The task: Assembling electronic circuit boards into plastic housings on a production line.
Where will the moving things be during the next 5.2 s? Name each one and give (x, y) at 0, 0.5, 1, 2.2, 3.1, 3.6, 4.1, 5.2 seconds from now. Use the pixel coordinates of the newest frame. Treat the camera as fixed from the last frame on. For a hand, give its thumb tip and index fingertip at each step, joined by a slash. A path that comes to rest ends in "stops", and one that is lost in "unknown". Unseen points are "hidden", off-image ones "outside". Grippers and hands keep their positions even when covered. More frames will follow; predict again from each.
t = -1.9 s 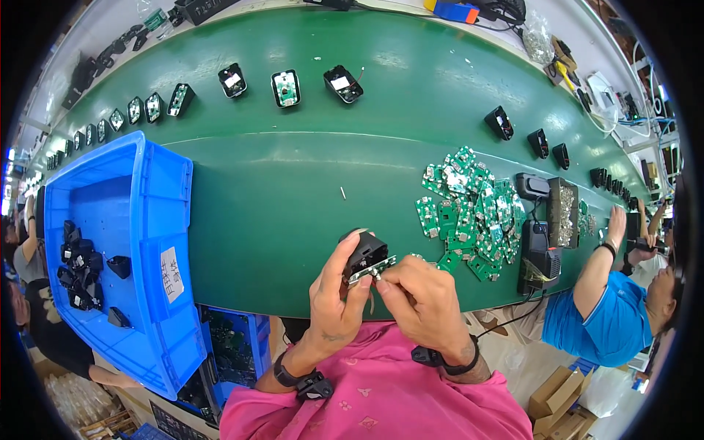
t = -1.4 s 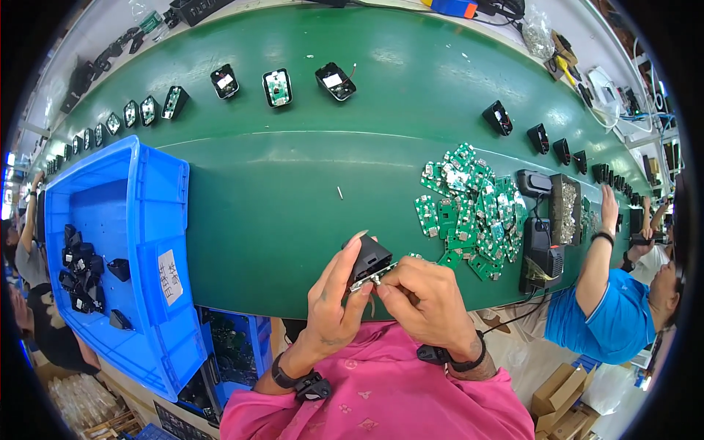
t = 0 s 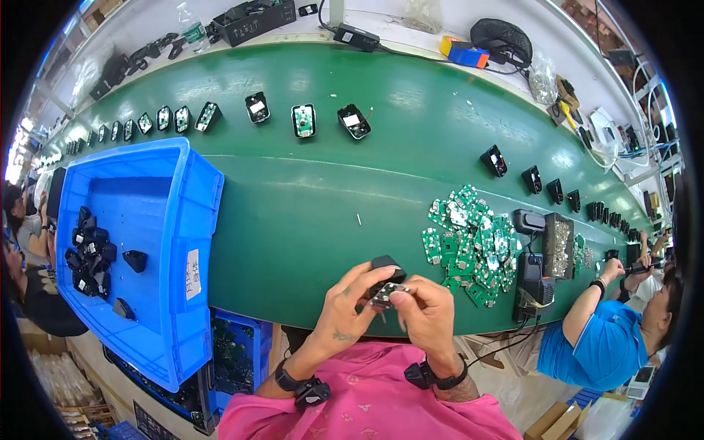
black plastic housing: (386, 275) (390, 280) (398, 274) (392, 120) stops
green circuit board: (388, 294) (387, 298) (398, 279) (392, 120) stops
black plastic housing: (353, 121) (353, 121) (353, 121) (347, 118) (346, 197) (370, 234) (391, 245) (403, 255)
green circuit board: hidden hidden hidden (424, 286) (431, 297) (441, 262) (393, 269) (388, 272)
left hand: (381, 299)/(388, 266) (373, 289)/(379, 261) (382, 277)/(384, 257) (387, 118)/(377, 102) (320, 194)/(336, 175) (373, 251)/(374, 251) (393, 278)/(394, 252) (387, 277)/(393, 246)
right hand: (390, 295)/(390, 296) (391, 298)/(395, 308) (399, 284)/(407, 287) (402, 301)/(404, 288) (429, 296)/(441, 288) (457, 253)/(456, 261) (407, 259)/(406, 278) (395, 272)/(392, 266)

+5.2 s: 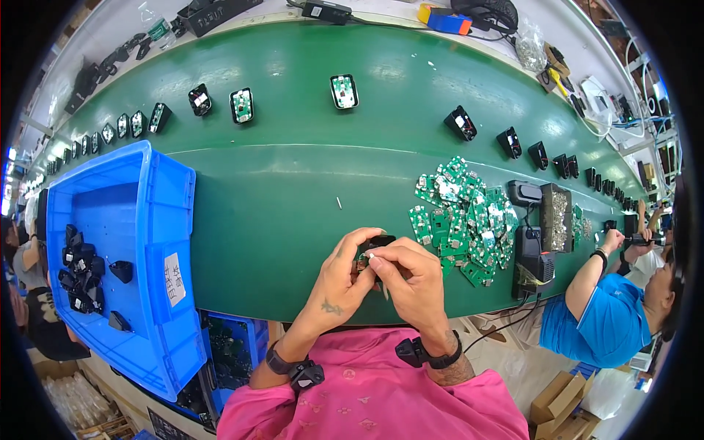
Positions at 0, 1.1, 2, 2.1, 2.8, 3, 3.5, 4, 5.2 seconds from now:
black plastic housing: (376, 251) (380, 248) (357, 245) (365, 243) (366, 240) (374, 237) (368, 243) (360, 240) (268, 95)
green circuit board: (370, 261) hidden (367, 257) (373, 255) (370, 259) (378, 248) (368, 244) (361, 240) (267, 95)
black plastic housing: (461, 123) (461, 123) (461, 123) (461, 123) (461, 123) (461, 123) (461, 123) (461, 123) (441, 112)
left hand: (369, 265)/(373, 231) (368, 275)/(396, 244) (365, 274)/(356, 227) (371, 273)/(363, 227) (357, 257)/(357, 224) (363, 258)/(360, 224) (360, 243)/(355, 228) (351, 242)/(344, 226) (439, 132)/(411, 97)
right hand: (377, 261)/(373, 254) (388, 275)/(391, 273) (382, 260)/(385, 262) (381, 263)/(382, 265) (380, 259)/(384, 270) (385, 248)/(389, 264) (373, 250)/(377, 217) (364, 242)/(362, 213) (376, 297)/(383, 280)

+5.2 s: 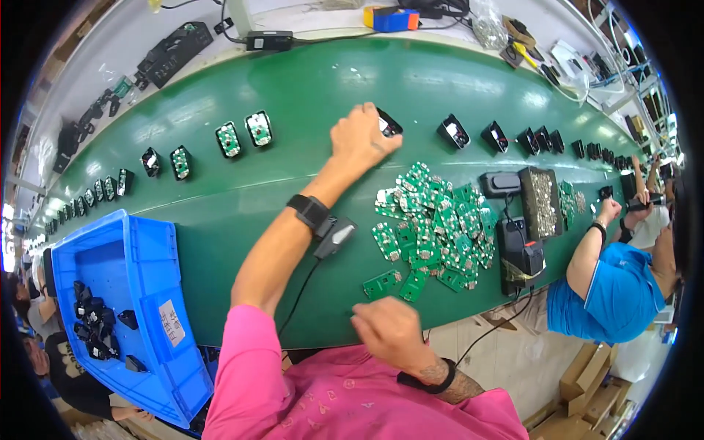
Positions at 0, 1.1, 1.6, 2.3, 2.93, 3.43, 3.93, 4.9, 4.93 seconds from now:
black plastic housing: (386, 123) (358, 319) (348, 309) (346, 282) (351, 273) (337, 268) (348, 279) (331, 276) (331, 276)
green circuit board: (382, 284) (372, 283) (355, 291) (354, 296) (352, 289) (345, 285) (355, 296) (336, 299) (336, 301)
left hand: (399, 140)/(365, 110) (361, 299)/(384, 310) (368, 304)/(372, 281) (361, 304)/(355, 264) (354, 297)/(347, 254) (343, 295)/(316, 247) (352, 306)/(335, 250) (350, 302)/(334, 258) (349, 302)/(334, 258)
right hand: (356, 321)/(358, 305) (396, 290)/(399, 280) (381, 304)/(377, 298) (383, 296)/(374, 285) (364, 290)/(361, 287) (362, 295)/(365, 294) (368, 307)/(375, 306) (360, 297)/(361, 295) (357, 299)/(358, 297)

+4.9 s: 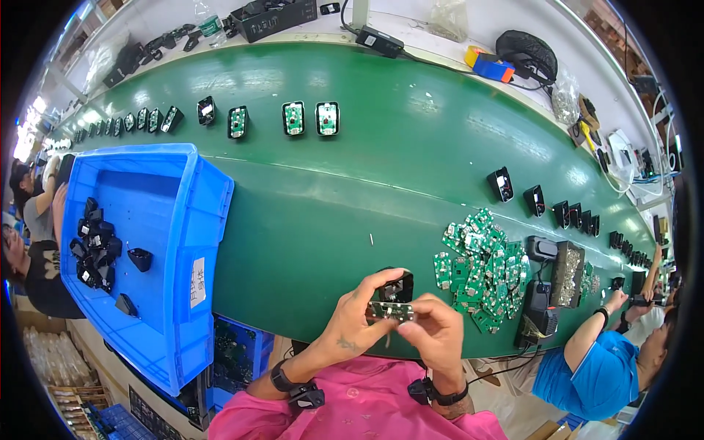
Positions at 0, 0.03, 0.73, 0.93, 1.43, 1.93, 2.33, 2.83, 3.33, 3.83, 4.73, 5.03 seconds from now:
black plastic housing: (395, 288) (396, 289) (400, 288) (398, 286) (385, 293) (394, 293) (377, 209) (364, 125) stops
green circuit board: (391, 311) (390, 313) (393, 311) (394, 305) (385, 296) (394, 295) (376, 208) (364, 125) stops
black plastic housing: (500, 184) (500, 184) (500, 184) (500, 184) (500, 184) (500, 184) (500, 184) (500, 184) (511, 178) (412, 219) (372, 336) (390, 343)
green circuit board: hidden hidden hidden hidden hidden (457, 312) (457, 312) (432, 308) (407, 303) (402, 309) (422, 320) (405, 316)
left hand: (394, 317)/(396, 271) (394, 316)/(397, 272) (387, 303)/(402, 270) (383, 299)/(390, 267) (380, 293)/(386, 273) (387, 293)/(392, 273) (371, 198)/(377, 183) (425, 137)/(403, 106) (491, 190)/(475, 158) (350, 206)/(379, 196) (379, 318)/(398, 334) (398, 327)/(414, 336)
right hand: (409, 315)/(410, 313) (406, 316)/(406, 314) (396, 318)/(400, 323) (400, 309)/(402, 316) (398, 302)/(403, 298) (400, 294)/(406, 262) (403, 305)/(413, 283) (430, 304)/(445, 287) (398, 308)/(411, 285) (393, 324)/(397, 294) (432, 328)/(438, 311) (416, 325)/(422, 321)

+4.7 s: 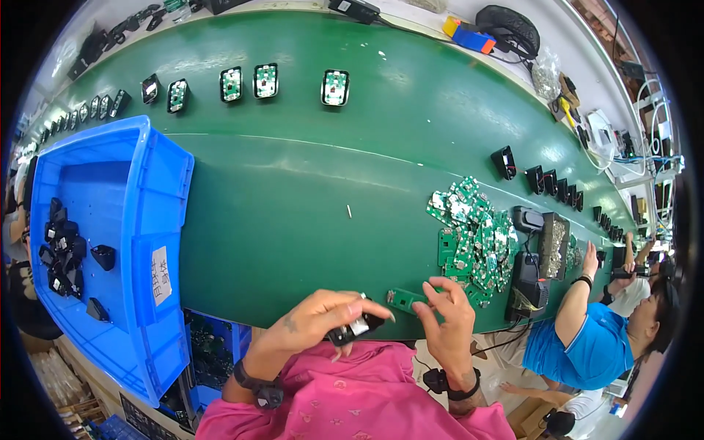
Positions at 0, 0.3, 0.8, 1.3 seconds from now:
black plastic housing: (355, 326) (375, 331) (368, 322) (363, 288)
green circuit board: (407, 300) (390, 298) (374, 300) (366, 309)
left hand: (361, 304)/(383, 319) (383, 312)/(400, 319) (374, 306)/(386, 301) (366, 325)/(366, 258)
right hand: (418, 308)/(424, 289) (402, 307)/(408, 302) (385, 316)/(390, 308) (377, 321)/(382, 314)

